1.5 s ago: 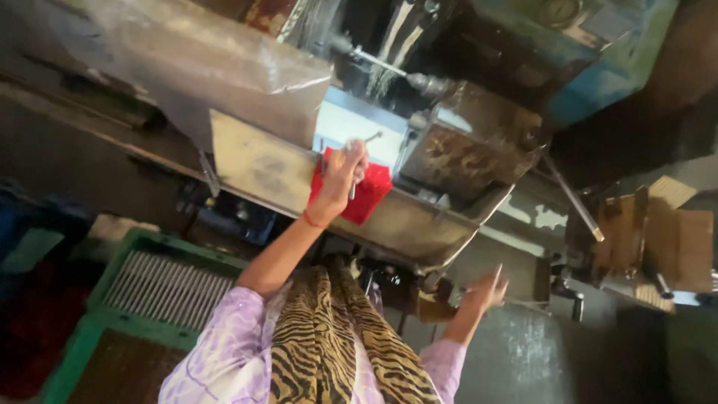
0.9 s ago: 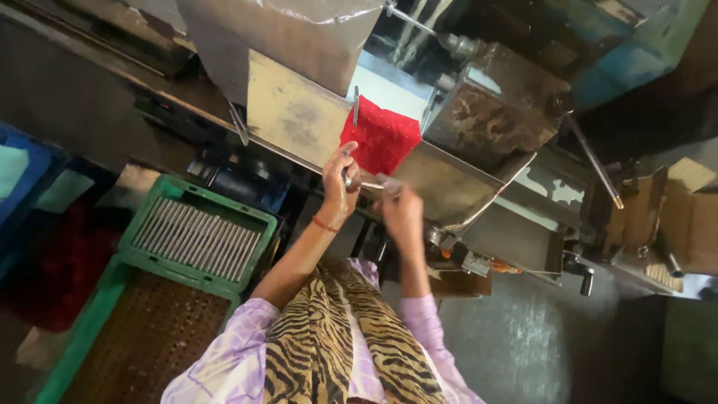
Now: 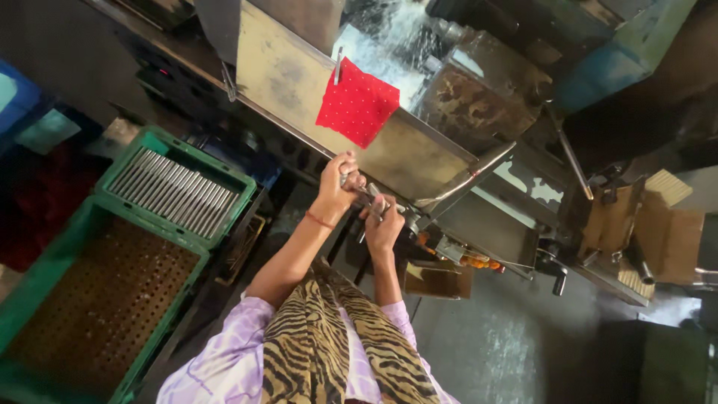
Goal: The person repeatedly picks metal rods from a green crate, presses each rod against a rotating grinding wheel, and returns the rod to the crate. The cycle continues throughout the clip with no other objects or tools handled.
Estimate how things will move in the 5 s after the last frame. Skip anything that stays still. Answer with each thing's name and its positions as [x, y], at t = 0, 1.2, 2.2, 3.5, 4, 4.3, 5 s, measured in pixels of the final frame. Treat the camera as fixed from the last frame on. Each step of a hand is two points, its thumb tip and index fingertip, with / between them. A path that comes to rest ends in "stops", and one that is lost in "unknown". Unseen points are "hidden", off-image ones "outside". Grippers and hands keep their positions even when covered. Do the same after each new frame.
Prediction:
steel rod with clamp: [363, 190] [376, 172] [353, 156] [360, 155] [345, 166] [346, 173] [324, 164]
plain steel rod: [367, 229] hidden hidden hidden [382, 209] [396, 187] hidden
small metal gauge: [379, 205] [376, 177] [380, 176] [457, 135] [451, 133] stops
left hand: [353, 157]/[354, 153] [342, 139]/[340, 150] [328, 117]/[326, 129] [341, 108]/[374, 106] [366, 127]/[372, 134] [359, 132]/[368, 146] [360, 131]/[360, 148]
right hand: [384, 193]/[375, 199] [373, 177]/[376, 181] [380, 159]/[379, 170] [451, 127]/[459, 131] [397, 161]/[391, 164] [398, 169]/[391, 170] [372, 170]/[374, 171]

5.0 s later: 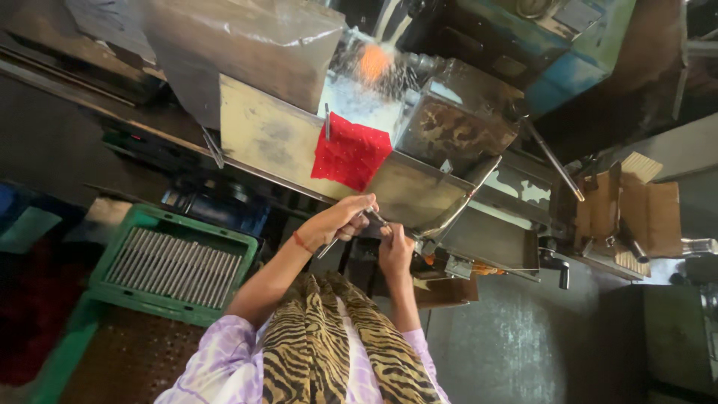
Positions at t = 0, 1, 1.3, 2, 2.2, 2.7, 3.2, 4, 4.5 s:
steel rod with clamp: [340, 233] [372, 179] [397, 73] [385, 69] [384, 69] [384, 69] [384, 63] [393, 42] [387, 46]
long metal lever: [554, 160] [554, 160] [553, 150] stops
left hand: [370, 196]/[371, 211] [407, 144]/[401, 147] [402, 36]/[388, 32] [392, 26]/[383, 23] [391, 24]/[383, 22] [388, 29]/[381, 25] [389, 22]/[381, 16] [405, 16]/[392, 11] [399, 22]/[382, 19]
right hand: [385, 227]/[387, 227] [434, 180]/[434, 170] [580, 147]/[583, 150] [589, 148]/[582, 165] [590, 149]/[580, 166] [591, 148]/[583, 165] [591, 149]/[582, 165] [592, 152]/[581, 168] [594, 151]/[578, 169]

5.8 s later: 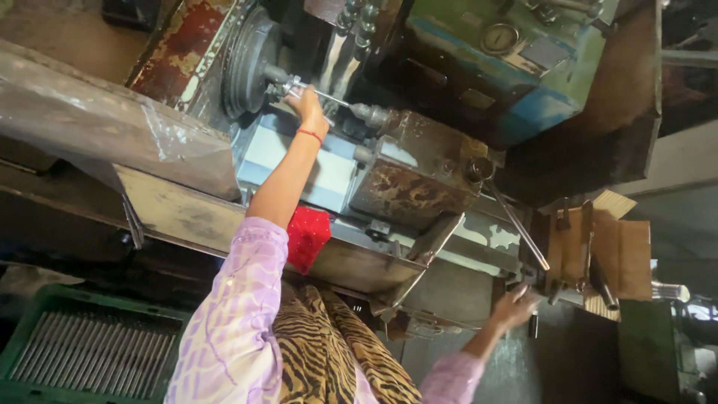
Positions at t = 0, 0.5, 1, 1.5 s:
steel rod with clamp: hidden [299, 199] [274, 297] [269, 335]
small metal gauge: hidden [383, 270] [354, 282] [262, 363]
left hand: [313, 73]/[295, 74] [278, 165]/[301, 171] [252, 261]/[260, 257] [254, 310]/[261, 308]
right hand: [515, 274]/[537, 280] [417, 331]/[417, 341] [367, 259]/[373, 267] [281, 328]/[285, 331]

